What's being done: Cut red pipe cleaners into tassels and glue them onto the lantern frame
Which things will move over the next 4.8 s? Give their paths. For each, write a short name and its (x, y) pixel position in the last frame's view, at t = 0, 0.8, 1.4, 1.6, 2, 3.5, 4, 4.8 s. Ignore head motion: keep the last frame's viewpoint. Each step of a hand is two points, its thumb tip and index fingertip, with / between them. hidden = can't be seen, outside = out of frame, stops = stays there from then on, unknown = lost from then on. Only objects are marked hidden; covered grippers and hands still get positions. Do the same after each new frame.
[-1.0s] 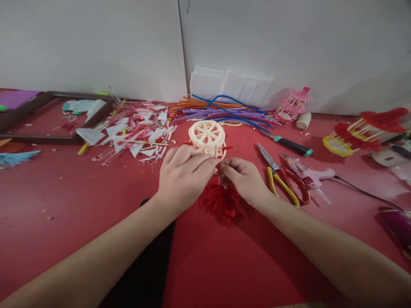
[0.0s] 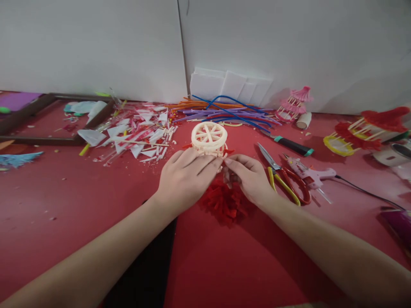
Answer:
right hand: (225, 160)/(225, 167) (223, 164)/(223, 172) (220, 162)/(221, 171) (220, 162)/(221, 173) (217, 162)/(220, 173) (219, 163)/(219, 171) (218, 162)/(217, 169) (220, 159)/(219, 165)

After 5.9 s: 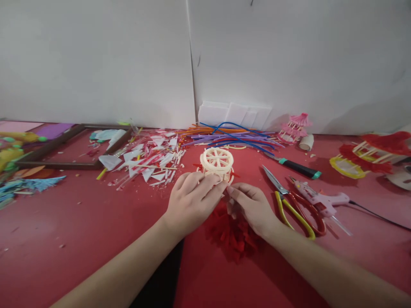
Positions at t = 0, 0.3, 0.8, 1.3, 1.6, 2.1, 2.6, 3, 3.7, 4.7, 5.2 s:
cream lantern frame: (216, 169) (218, 168) (218, 168) (219, 167) (219, 167) (220, 167) (220, 168) (220, 167) (221, 170) (222, 177) (214, 166)
pink hot glue gun: (323, 201) (323, 201) (323, 201) (323, 201) (323, 201) (323, 201) (323, 201) (323, 201) hidden (327, 205) (311, 214)
left hand: (221, 188)/(225, 185) (222, 189)/(226, 185) (222, 188)/(225, 186) (222, 188)/(224, 187) (222, 187)/(224, 188) (223, 188)/(226, 187) (224, 189)/(227, 187) (223, 188)/(226, 188) (212, 186)/(222, 180) (213, 191)/(206, 169) (216, 179)/(210, 173)
right hand: (227, 188)/(226, 194) (225, 190)/(222, 197) (223, 193)/(223, 196) (228, 188)/(226, 195) (224, 191)/(222, 196) (221, 194)/(222, 199) (225, 196)/(223, 200) (225, 192)/(224, 196) (275, 181)/(274, 186) (306, 194)/(307, 190) unknown

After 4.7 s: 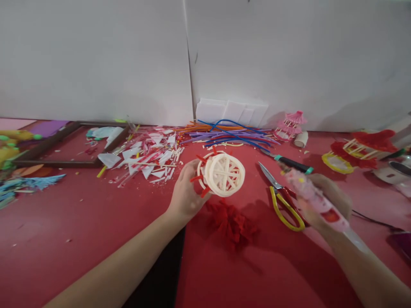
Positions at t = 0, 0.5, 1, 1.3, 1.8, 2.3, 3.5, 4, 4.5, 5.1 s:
cream lantern frame: (220, 174) (212, 164) (222, 169) (223, 167) (224, 167) (224, 167) (221, 164) (212, 157) (217, 158) (231, 167)
pink hot glue gun: (315, 198) (300, 207) (284, 216) (282, 214) (282, 215) (283, 215) (274, 214) (307, 189) (311, 192) (311, 192)
short red pipe cleaner piece: hidden hidden hidden hidden hidden hidden hidden (262, 219) (262, 219) (267, 193)
left hand: (211, 187)/(205, 166) (214, 176)/(209, 170) (222, 196)/(208, 172) (223, 194)/(211, 172) (223, 193)/(211, 172) (221, 193)/(212, 172) (220, 192)/(207, 169) (223, 185)/(206, 169) (228, 183)/(209, 167) (231, 191)/(213, 166)

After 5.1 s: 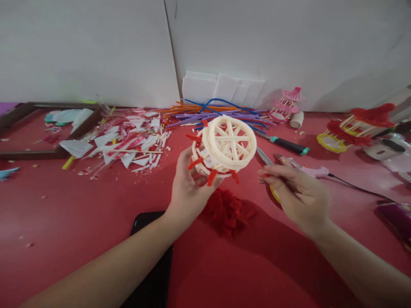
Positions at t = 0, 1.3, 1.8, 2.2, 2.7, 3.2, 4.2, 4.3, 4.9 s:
cream lantern frame: (223, 150) (230, 156) (231, 156) (232, 155) (224, 150) (233, 156) (234, 155) (231, 152) (216, 146)
pink hot glue gun: (305, 171) (305, 171) (305, 171) (305, 171) (305, 171) (305, 171) (305, 171) (305, 171) (297, 186)
short red pipe cleaner piece: (263, 176) (246, 176) (246, 177) (244, 176) (237, 170) (249, 176) (248, 177) (245, 173) (235, 161)
left hand: (224, 177)/(202, 150) (230, 183)/(210, 160) (231, 184)/(212, 160) (229, 185)/(213, 159) (230, 180)/(210, 160) (234, 188)/(218, 164) (234, 187)/(216, 162) (232, 184)/(215, 162) (224, 176)/(201, 160)
right hand: (269, 177)/(262, 171) (258, 181)/(250, 181) (256, 184)/(248, 183) (253, 187)/(244, 185) (265, 177)/(266, 166) (255, 185)/(251, 186) (255, 188)/(251, 185) (256, 188)/(255, 176) unknown

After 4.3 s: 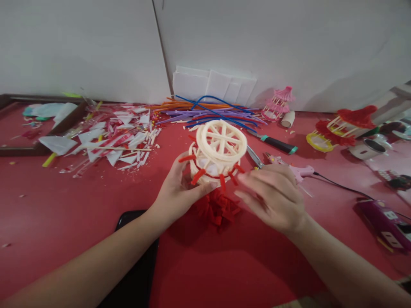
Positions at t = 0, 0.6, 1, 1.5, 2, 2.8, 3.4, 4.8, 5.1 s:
cream lantern frame: (218, 151) (203, 145) (206, 146) (210, 150) (211, 149) (210, 148) (202, 153) (203, 150) (203, 149)
pink hot glue gun: (296, 172) (282, 187) (275, 194) (273, 188) (272, 188) (274, 187) (277, 210) (270, 206) (270, 206)
short red pipe cleaner piece: (231, 173) (222, 160) (220, 162) (222, 168) (223, 168) (222, 167) hidden hidden hidden
left hand: (218, 183)/(202, 162) (210, 176)/(188, 160) (208, 175)/(185, 156) (207, 178)/(182, 157) (207, 179)/(184, 158) (206, 176)/(182, 157) (218, 179)/(190, 146) (210, 176)/(185, 156) (210, 176)/(184, 156)

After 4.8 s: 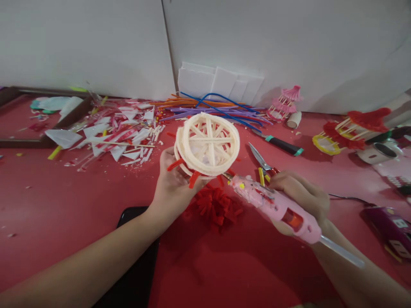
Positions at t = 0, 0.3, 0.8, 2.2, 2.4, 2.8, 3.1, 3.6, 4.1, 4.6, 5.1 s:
cream lantern frame: (207, 148) (207, 147) (192, 138) (190, 138) (196, 140) (218, 150) (228, 154) (230, 155) (228, 154) (226, 152) (229, 155)
pink hot glue gun: (275, 208) (275, 208) (261, 200) (267, 168) stops
short red pipe cleaner piece: hidden hidden hidden (244, 188) (244, 193) (249, 177) (249, 179) (248, 179) (249, 177) (250, 175) (247, 179)
left hand: (214, 174)/(189, 153) (213, 174)/(187, 153) (209, 168)/(188, 149) (209, 165)/(186, 150) (210, 170)/(185, 149) (221, 182)/(201, 160) (225, 186)/(204, 160) (223, 185)/(206, 161) (223, 185)/(206, 159) (222, 184)/(201, 160) (224, 186)/(208, 160)
right hand: (274, 194)/(272, 199) (275, 191)/(274, 201) (265, 191)/(266, 190) (253, 189)/(241, 185) (256, 186)/(244, 189) (259, 181)/(253, 180) (259, 179)/(248, 179) (257, 179)/(246, 181) (260, 183)/(250, 183) (262, 184)/(250, 184) (257, 184)/(246, 183)

